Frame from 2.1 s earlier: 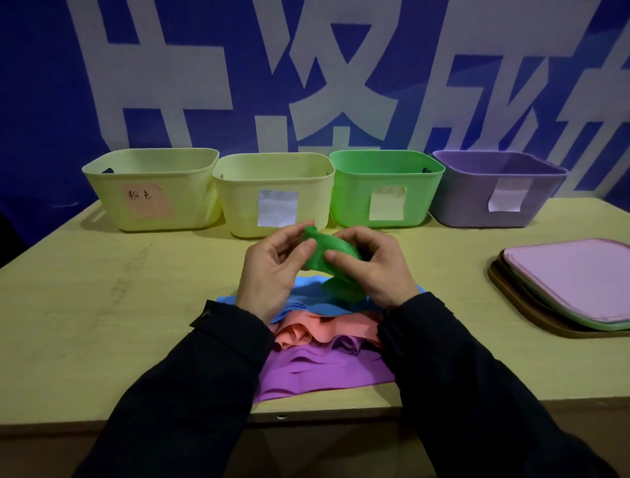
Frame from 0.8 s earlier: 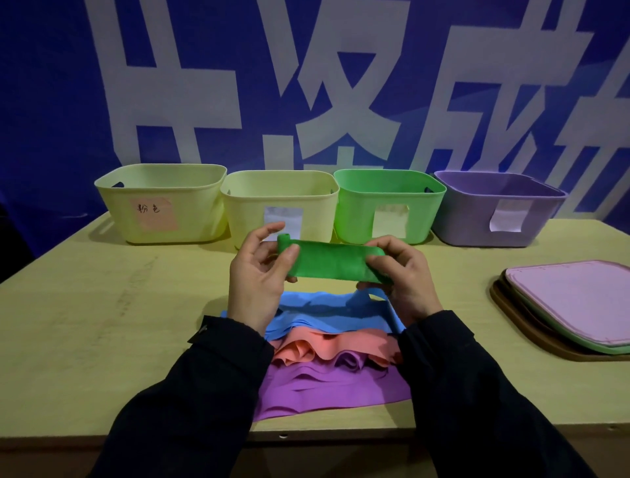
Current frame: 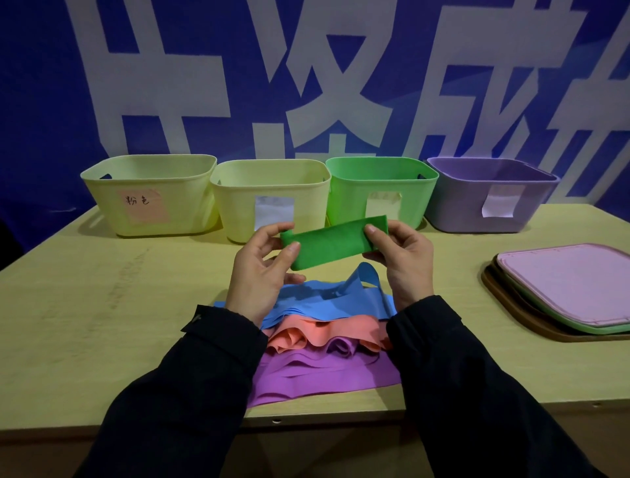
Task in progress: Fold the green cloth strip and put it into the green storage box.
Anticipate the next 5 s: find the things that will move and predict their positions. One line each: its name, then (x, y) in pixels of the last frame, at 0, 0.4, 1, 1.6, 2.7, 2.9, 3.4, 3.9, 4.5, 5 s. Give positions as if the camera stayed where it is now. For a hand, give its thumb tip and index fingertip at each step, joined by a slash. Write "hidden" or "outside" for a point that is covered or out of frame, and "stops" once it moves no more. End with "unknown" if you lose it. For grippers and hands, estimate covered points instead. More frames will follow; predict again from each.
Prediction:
green cloth strip: (335, 242) (338, 246) (342, 252) (345, 248) (331, 248) (329, 249) (327, 243) (324, 251) (321, 250) (314, 254)
left hand: (295, 245)/(294, 226) (318, 275)/(301, 235) (328, 283)/(310, 249) (324, 270)/(318, 239) (299, 251)/(305, 228) (303, 250)/(301, 237) (301, 241)/(289, 229) (304, 248)/(297, 233) (304, 247)/(308, 230) (307, 250)/(289, 240)
right hand: (368, 230)/(367, 228) (373, 230)/(372, 228) (373, 234)/(373, 236) (375, 238)/(381, 243) (357, 237)/(357, 238) (353, 238)/(354, 238) (358, 233)/(360, 241) (346, 243)/(346, 246) (338, 246)/(338, 253) (334, 250)/(335, 258)

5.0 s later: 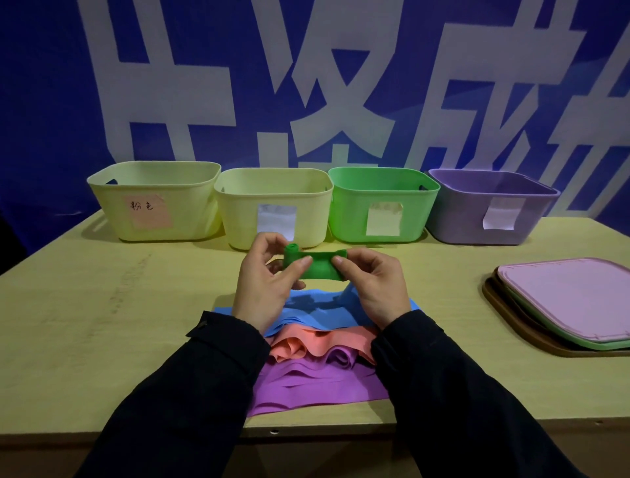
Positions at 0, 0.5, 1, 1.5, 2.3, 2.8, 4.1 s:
green cloth strip: (315, 263) (319, 261) (321, 262) (316, 264) (316, 243) (341, 232) hidden
left hand: (308, 259)/(291, 248) (306, 255)/(301, 244) (313, 261)/(310, 244) (317, 264)/(314, 248) (318, 251)/(328, 234) (335, 236)/(340, 225) (351, 192)/(352, 195)
right hand: (335, 259)/(336, 267) (338, 255)/(341, 261) (332, 260)/(334, 265) (327, 265)/(330, 263) (318, 253)/(335, 255) (350, 236)/(351, 229) (358, 206)/(362, 206)

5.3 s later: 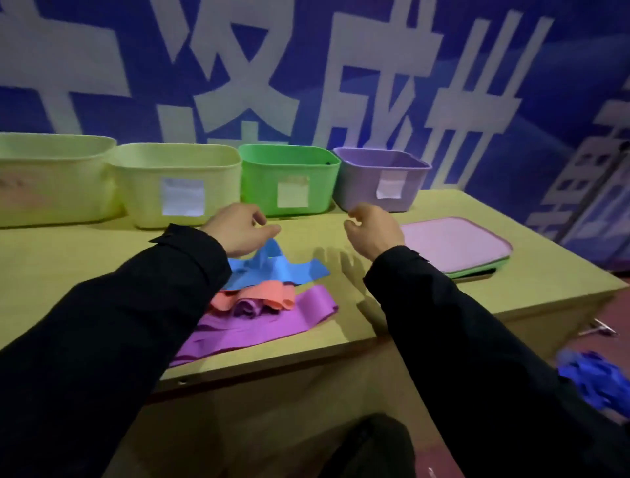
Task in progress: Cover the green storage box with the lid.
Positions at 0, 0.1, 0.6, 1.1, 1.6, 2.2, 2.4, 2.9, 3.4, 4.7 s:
pink plastic lid: (450, 243) (450, 243) (461, 236) (458, 188) (403, 166) (326, 173) (347, 184) (356, 219) (357, 228) (338, 203)
green plastic lid: (477, 270) (477, 270) (477, 270) (477, 270) (477, 270) (477, 270) (477, 270) (462, 249) (455, 228) (286, 150)
left hand: (279, 227)/(264, 226) (322, 235)/(308, 231) (410, 259)/(413, 255) (426, 248)/(424, 233) (347, 197)/(326, 192) (276, 189)/(268, 184) (301, 198)/(305, 200) (313, 228)/(318, 231) (318, 246)/(315, 245) (262, 163)/(241, 144)
right hand: (349, 224)/(349, 219) (387, 236)/(389, 235) (428, 251)/(436, 258) (478, 194)/(474, 202) (489, 163)/(463, 161) (386, 197)/(385, 185) (403, 203)/(403, 196) (419, 264)/(425, 265) (464, 223)/(470, 226) (327, 143)/(330, 144)

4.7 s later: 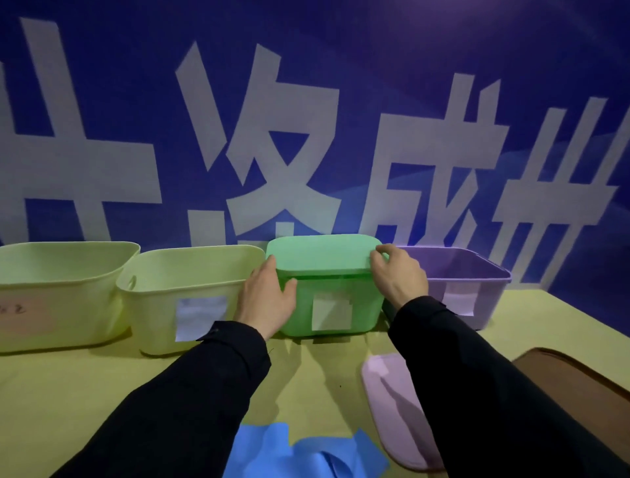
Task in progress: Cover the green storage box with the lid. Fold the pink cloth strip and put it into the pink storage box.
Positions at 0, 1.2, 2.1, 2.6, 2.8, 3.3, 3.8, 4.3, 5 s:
green plastic lid: (324, 253) (322, 259) (320, 256) (327, 258) (326, 259) (324, 259) (325, 259) (324, 265) (324, 287)
left hand: (293, 278)/(271, 253) (293, 280)/(281, 263) (285, 282)/(278, 252) (288, 284)/(291, 268) (291, 280)/(275, 263) (254, 294)/(263, 254) (281, 297)/(289, 261) (292, 264)/(283, 273) (307, 281)/(307, 280)
right hand: (375, 251)/(378, 249) (325, 255)/(338, 252) (346, 287)/(345, 255) (358, 279)/(357, 258) (356, 284)/(355, 259) (349, 279)/(345, 267) (322, 262)/(331, 258) (334, 264)/(332, 259) (336, 285)/(334, 286)

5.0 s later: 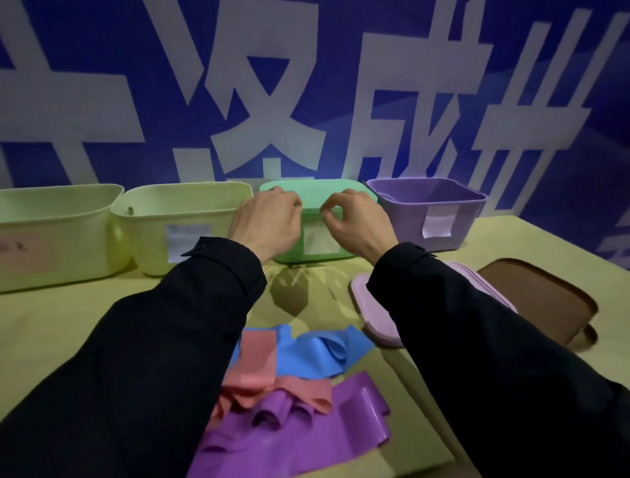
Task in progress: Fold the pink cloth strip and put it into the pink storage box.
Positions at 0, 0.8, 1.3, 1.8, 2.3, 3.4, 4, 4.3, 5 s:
pink cloth strip: (254, 367) (249, 364) (242, 333) (239, 257) (301, 274) (260, 293) (261, 317) (261, 311) (265, 326)
left hand: (298, 205)/(298, 206) (234, 378)/(207, 377) (237, 317)/(220, 292) (269, 178)/(282, 176) (308, 236)/(329, 254) (251, 202)/(283, 192) (261, 263)/(273, 264) (256, 279)/(261, 281) (262, 305)/(260, 291)
right hand: (325, 208)/(323, 211) (260, 339)/(273, 331) (265, 300)/(266, 306) (290, 109)/(291, 104) (308, 127)/(308, 138) (276, 193)/(275, 188) (278, 266)/(273, 270) (273, 289)/(272, 291) (275, 306)/(275, 292)

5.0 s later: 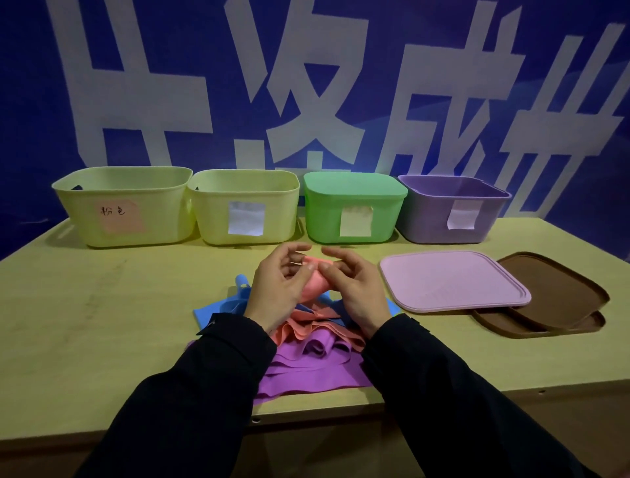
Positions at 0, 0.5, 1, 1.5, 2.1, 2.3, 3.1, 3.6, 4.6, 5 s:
pink cloth strip: (313, 282) (315, 282) (315, 280) (312, 280) (314, 277) (313, 275) (313, 273) (350, 265) (350, 261) (344, 282)
left hand: (312, 264)/(313, 252) (316, 269)/(317, 262) (309, 265)/(316, 257) (310, 267)/(315, 260) (310, 266)/(311, 253) (312, 263)/(313, 255) (312, 238)/(320, 238) (312, 225)/(311, 220) (308, 235)/(310, 215) (306, 244)/(311, 231)
right hand: (322, 267)/(322, 256) (323, 269)/(323, 262) (323, 266)/(327, 255) (322, 265)/(321, 265) (324, 266)/(323, 264) (325, 267)/(325, 259) (327, 235)/(324, 216) (326, 215)/(345, 218) (319, 233)/(322, 232) (303, 246)/(305, 243)

